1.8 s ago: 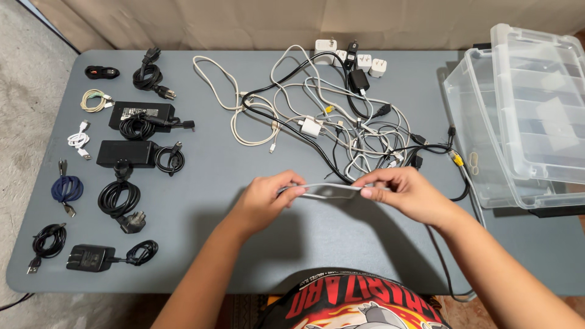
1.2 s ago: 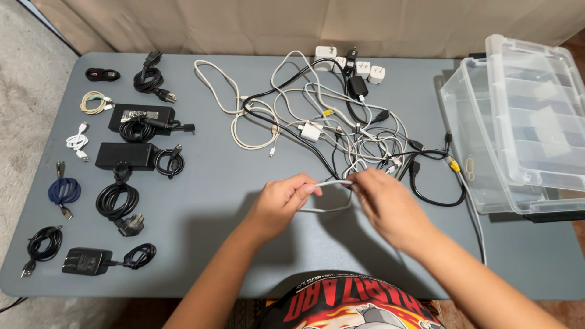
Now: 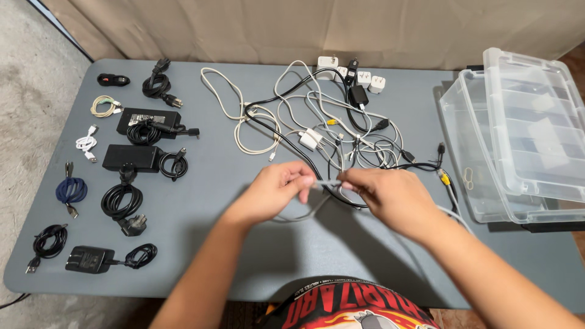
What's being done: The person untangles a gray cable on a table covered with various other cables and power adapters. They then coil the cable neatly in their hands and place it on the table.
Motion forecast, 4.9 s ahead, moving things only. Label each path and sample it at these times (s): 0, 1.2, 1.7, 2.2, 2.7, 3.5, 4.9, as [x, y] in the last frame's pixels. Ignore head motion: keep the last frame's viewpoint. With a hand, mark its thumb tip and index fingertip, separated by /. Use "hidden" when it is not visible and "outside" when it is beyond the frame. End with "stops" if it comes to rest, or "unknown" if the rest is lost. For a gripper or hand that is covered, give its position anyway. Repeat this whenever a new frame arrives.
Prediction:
gray Ethernet cable with yellow plugs: [329, 183] [328, 199] [335, 209] [335, 182] [346, 213] [336, 186] [334, 182]
left hand: [313, 179]/[316, 186] [302, 194]/[299, 203] [323, 207]/[315, 221] [294, 192]/[295, 190] [299, 203]/[294, 209] [302, 183]/[300, 191] [319, 184]/[316, 199]
right hand: [345, 188]/[341, 179] [350, 209]/[338, 202] [349, 215]/[339, 219] [378, 187]/[366, 198] [393, 218]/[387, 237] [371, 197]/[359, 191] [347, 185]/[334, 183]

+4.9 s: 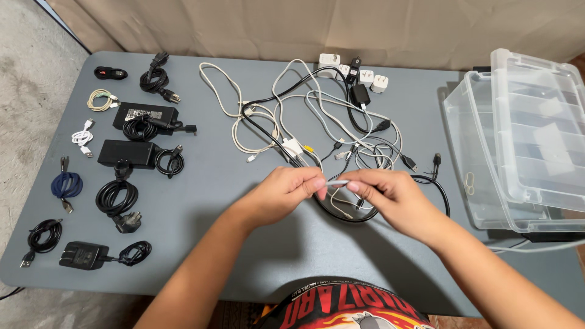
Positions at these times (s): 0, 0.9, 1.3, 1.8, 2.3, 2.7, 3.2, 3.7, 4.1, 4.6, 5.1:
gray Ethernet cable with yellow plugs: [337, 183] [343, 186] [339, 193] [331, 186] [334, 183] [330, 174] [333, 157] [324, 168] [324, 193] [334, 173] [329, 170]
left hand: [322, 184]/[319, 199] [307, 183]/[303, 184] [307, 200]/[299, 206] [274, 179]/[269, 187] [286, 178]/[282, 186] [314, 180]/[309, 177] [285, 178]/[284, 175] [299, 177]/[297, 173] [304, 196]/[297, 205] [285, 182]/[289, 199] [293, 177]/[295, 181]
right hand: [351, 186]/[338, 184] [374, 195]/[361, 187] [372, 195]/[359, 189] [386, 197]/[373, 198] [381, 198]/[378, 202] [339, 183]/[331, 181] [362, 168]/[350, 167] [341, 174]/[342, 166] [341, 197]/[334, 200] [379, 177]/[368, 184] [366, 170]/[371, 177]

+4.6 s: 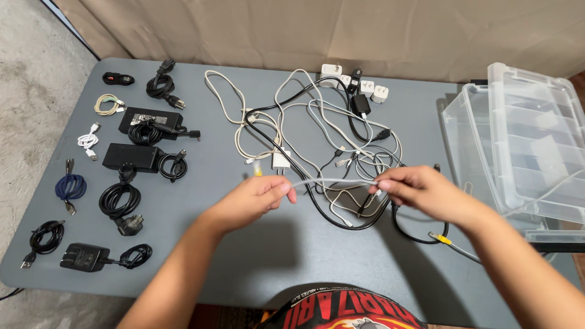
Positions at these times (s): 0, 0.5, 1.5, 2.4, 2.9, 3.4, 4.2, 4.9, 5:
gray Ethernet cable with yellow plugs: [335, 180] [330, 177] [325, 188] [329, 183] [334, 182] [312, 188] [316, 201] stops
left hand: [288, 187]/[291, 205] [296, 183]/[297, 188] [278, 195]/[275, 195] [253, 192]/[251, 209] [263, 190]/[262, 195] [293, 186]/[293, 200] [297, 211]/[280, 217] [292, 204]/[281, 210] [289, 209]/[276, 223]
right hand: [380, 185]/[369, 192] [367, 177]/[372, 185] [369, 197]/[374, 201] [405, 177]/[407, 181] [402, 170]/[404, 172] [325, 198]/[324, 184] [338, 202]/[334, 198] [342, 201]/[340, 217] [340, 205]/[336, 211]

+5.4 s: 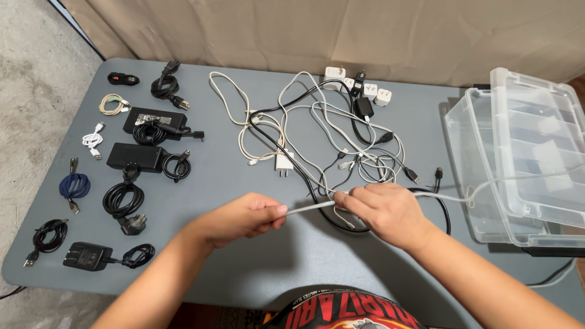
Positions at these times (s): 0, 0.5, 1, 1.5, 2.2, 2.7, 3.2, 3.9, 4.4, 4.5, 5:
gray Ethernet cable with yellow plugs: [312, 207] [320, 206] [325, 204] [319, 196] [312, 199] [334, 208] [341, 218] [351, 209] [334, 216] [335, 217] [343, 220]
left hand: [286, 211]/[272, 229] [311, 209]/[311, 199] [308, 209]/[297, 207] [273, 195]/[264, 197] [282, 204]/[273, 215] [303, 219]/[295, 235] [311, 227]/[304, 223] [305, 227]/[301, 220] [281, 209]/[276, 211] [282, 214]/[277, 212] [292, 224]/[279, 242]
right hand: [348, 209]/[339, 196] [333, 204]/[330, 215] [344, 207]/[343, 216] [366, 205]/[359, 212] [340, 209]/[337, 195] [366, 210]/[359, 200] [373, 217]/[365, 233] [405, 201]/[398, 215] [390, 221]/[385, 224] [390, 220]/[385, 222] [396, 220]/[397, 214]

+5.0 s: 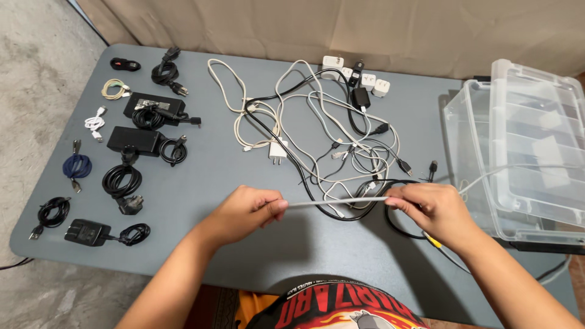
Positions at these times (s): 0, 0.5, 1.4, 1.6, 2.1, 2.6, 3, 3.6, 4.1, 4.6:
gray Ethernet cable with yellow plugs: [336, 201] [327, 207] [318, 208] [317, 203] [312, 202] [313, 195] [311, 193] [318, 188] [313, 192] [322, 183]
left hand: [285, 204]/[274, 221] [275, 209]/[262, 227] [257, 205]/[256, 207] [255, 206]/[254, 212] [241, 198]/[241, 207] [232, 200]/[230, 209] [229, 202]/[227, 211] [226, 196]/[222, 207] [221, 188]/[219, 196] [229, 194]/[226, 204]
right hand: [389, 202]/[390, 196] [376, 212]/[379, 203] [376, 213]/[377, 211] [375, 207]/[379, 201] [379, 207]/[381, 203] [393, 197]/[399, 192] [394, 193]/[403, 191] [412, 184]/[414, 179] [406, 201]/[403, 193] [418, 174]/[420, 170]

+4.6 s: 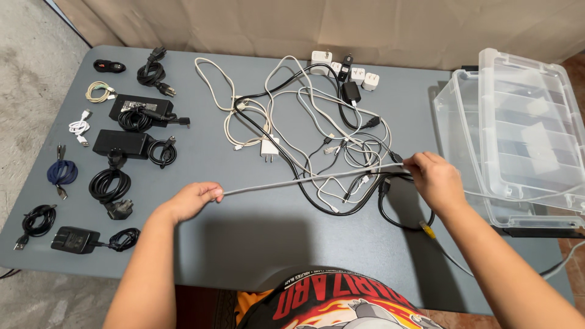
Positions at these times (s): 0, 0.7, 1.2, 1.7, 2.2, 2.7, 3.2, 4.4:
gray Ethernet cable with yellow plugs: [314, 178] [308, 179] [305, 190] [308, 182] [287, 184] [309, 188] [336, 181] [330, 184]
left hand: [220, 193]/[216, 204] [207, 184]/[206, 193] [202, 183]/[201, 191] [238, 188]/[235, 202] [259, 187]/[252, 201] [277, 200]/[285, 214] [308, 203]/[319, 216] [366, 234]/[384, 214]
right hand: [407, 166]/[409, 162] [401, 187]/[397, 180] [406, 195]/[397, 198] [369, 183]/[368, 163] [316, 190]/[309, 180] [341, 188]/[329, 187] [361, 170]/[351, 168] [346, 170]/[335, 159]

